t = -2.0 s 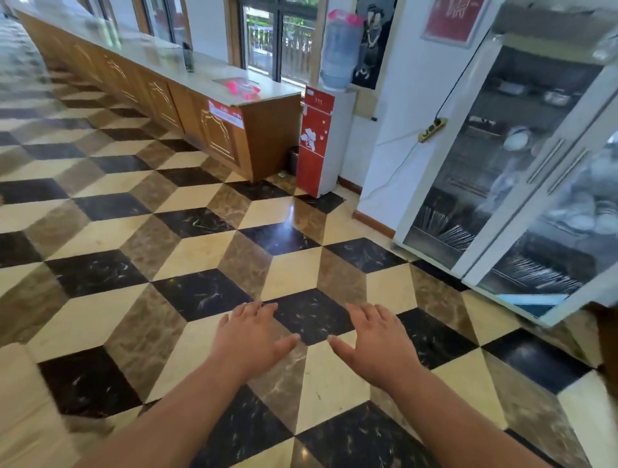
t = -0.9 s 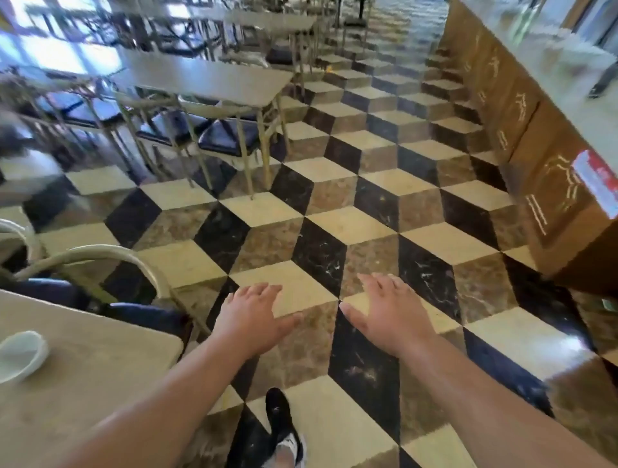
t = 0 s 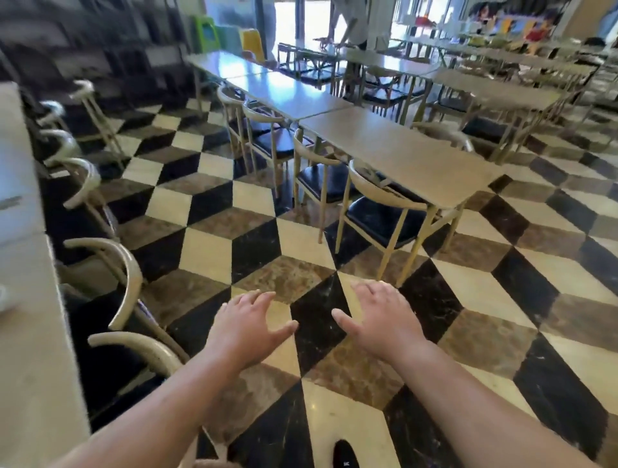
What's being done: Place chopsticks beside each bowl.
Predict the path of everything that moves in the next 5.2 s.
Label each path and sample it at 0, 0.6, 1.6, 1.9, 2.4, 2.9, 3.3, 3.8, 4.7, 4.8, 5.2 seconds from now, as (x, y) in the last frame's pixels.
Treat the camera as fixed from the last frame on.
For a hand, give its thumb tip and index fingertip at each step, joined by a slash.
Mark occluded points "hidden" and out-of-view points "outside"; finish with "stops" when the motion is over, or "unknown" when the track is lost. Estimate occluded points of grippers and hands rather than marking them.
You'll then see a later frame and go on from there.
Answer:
wooden chopsticks: (8, 203) (8, 203) (8, 203) (8, 203) (8, 203) outside outside outside outside outside outside
left hand: (300, 317)/(275, 287) (206, 216)/(179, 214) (86, 129)/(60, 144) (47, 133)/(20, 145) outside outside outside outside outside outside outside
right hand: (335, 305)/(352, 279) (229, 202)/(234, 186) (108, 116)/(108, 113) (61, 116)/(56, 115) outside outside outside outside outside outside outside

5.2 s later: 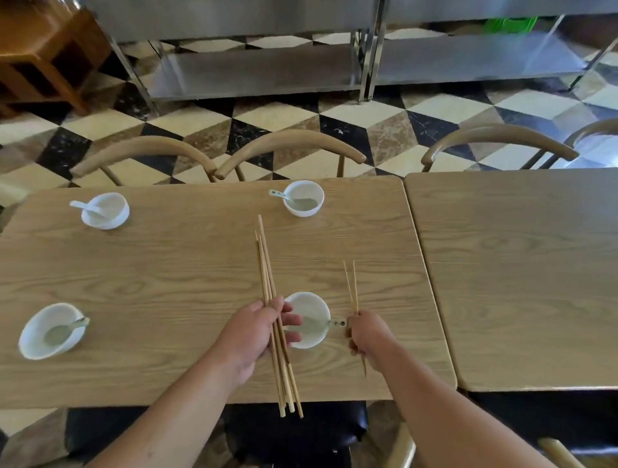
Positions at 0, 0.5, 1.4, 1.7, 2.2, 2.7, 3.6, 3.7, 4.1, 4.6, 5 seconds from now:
wooden chopsticks: (276, 320) (205, 319) (21, 334) (21, 336) outside outside outside outside outside outside outside
pair of wooden chopsticks: hidden hidden (89, 309) (144, 328) (142, 310) (141, 303) stops
left hand: (280, 299)/(292, 310) (198, 300)/(215, 311) (4, 315)/(25, 324) (10, 311)/(30, 320) outside outside outside outside outside outside outside
right hand: (357, 325)/(345, 328) (241, 309)/(232, 318) (29, 338)/(23, 345) (113, 345)/(106, 349) (105, 313)/(121, 316) outside outside outside outside outside outside

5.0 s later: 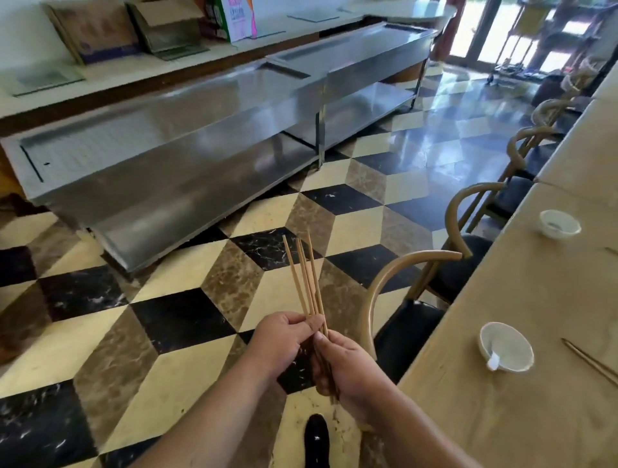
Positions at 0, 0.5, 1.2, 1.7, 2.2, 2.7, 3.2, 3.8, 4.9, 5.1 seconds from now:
wooden chopsticks: (316, 318) (322, 210) (397, 178) (460, 278) (508, 347) (541, 340) (578, 219) (559, 250) stops
pair of wooden chopsticks: hidden hidden hidden hidden (463, 406) (495, 385) (502, 380) stops
left hand: (321, 313)/(327, 325) (325, 206)/(327, 217) (402, 178)/(396, 183) (466, 281)/(457, 284) (512, 353)/(492, 344) (548, 346)/(532, 341) (581, 224)/(562, 216) (522, 230)/(520, 237) stops
right hand: (314, 334)/(297, 344) (317, 218)/(308, 226) (391, 184)/(382, 184) (456, 277)/(446, 271) (476, 383)/(462, 370) (532, 362)/(525, 350) (559, 210)/(552, 210) (541, 243)/(532, 243) (527, 240)/(526, 237) (526, 242)/(526, 239)

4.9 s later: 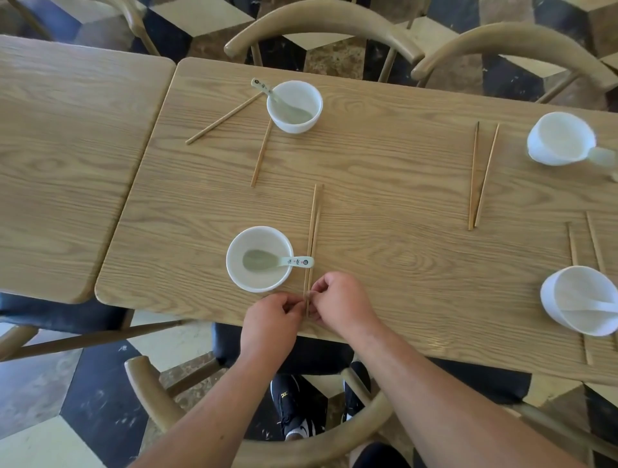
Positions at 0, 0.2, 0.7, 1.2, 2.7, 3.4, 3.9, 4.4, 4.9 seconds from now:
wooden chopsticks: (312, 249) (312, 249) (312, 250) (311, 250) (322, 250) (348, 237) (334, 264) (329, 262) (328, 255)
left hand: (300, 301)/(305, 304) (300, 301)/(306, 306) (301, 300)/(305, 305) (300, 301)/(304, 304) (305, 304)/(305, 307) (323, 304)/(312, 294) (310, 302)/(308, 298) stops
right hand: (307, 293)/(309, 298) (312, 293)/(312, 298) (315, 295)/(313, 300) (316, 296)/(314, 299) (330, 307)/(331, 317) (364, 244)/(357, 247) (355, 263)/(346, 239) (323, 301)/(333, 308) (327, 289)/(333, 296)

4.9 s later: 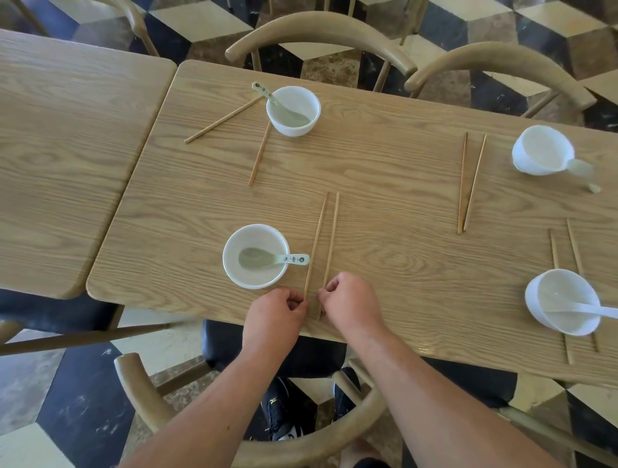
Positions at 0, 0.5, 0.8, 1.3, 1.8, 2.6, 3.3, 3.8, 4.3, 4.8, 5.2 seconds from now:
wooden chopsticks: (323, 255) (314, 247) (335, 259) (319, 251) (309, 250) (289, 245) stops
left hand: (303, 300)/(302, 300) (304, 302)/(304, 301) (304, 302)/(304, 300) (303, 299)/(304, 300) (294, 296)/(300, 298) (331, 315)/(327, 323) (586, 362)/(570, 360) (580, 342)/(563, 340) (578, 345)/(579, 355) stops
right hand: (321, 288)/(327, 294) (404, 257)/(400, 250) (389, 221)/(377, 218) (318, 282)/(328, 285) (304, 295)/(304, 299) (353, 301)/(350, 317) outside (596, 342)/(590, 340) (584, 349)/(576, 346) (580, 349)/(580, 350) (577, 348)/(581, 352)

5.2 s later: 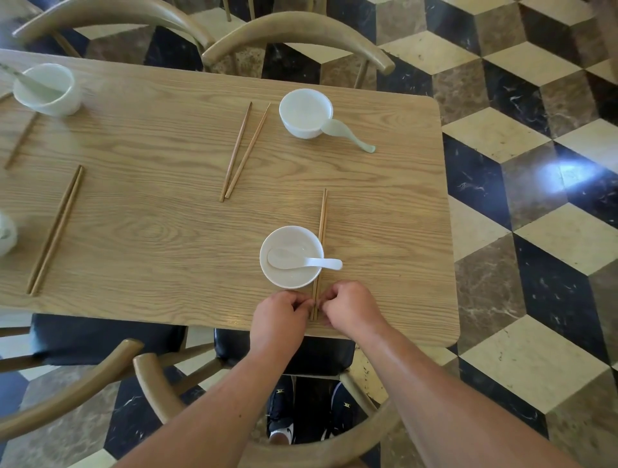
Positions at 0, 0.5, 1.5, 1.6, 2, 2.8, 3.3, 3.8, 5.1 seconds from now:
left hand: (309, 299)/(314, 308) (309, 299)/(313, 309) (365, 292)/(358, 314) (417, 282)/(400, 270) outside outside outside outside outside/(248, 5)
right hand: (323, 303)/(321, 306) (324, 304)/(320, 305) (394, 280)/(390, 282) (434, 273)/(432, 261) outside outside outside outside outside

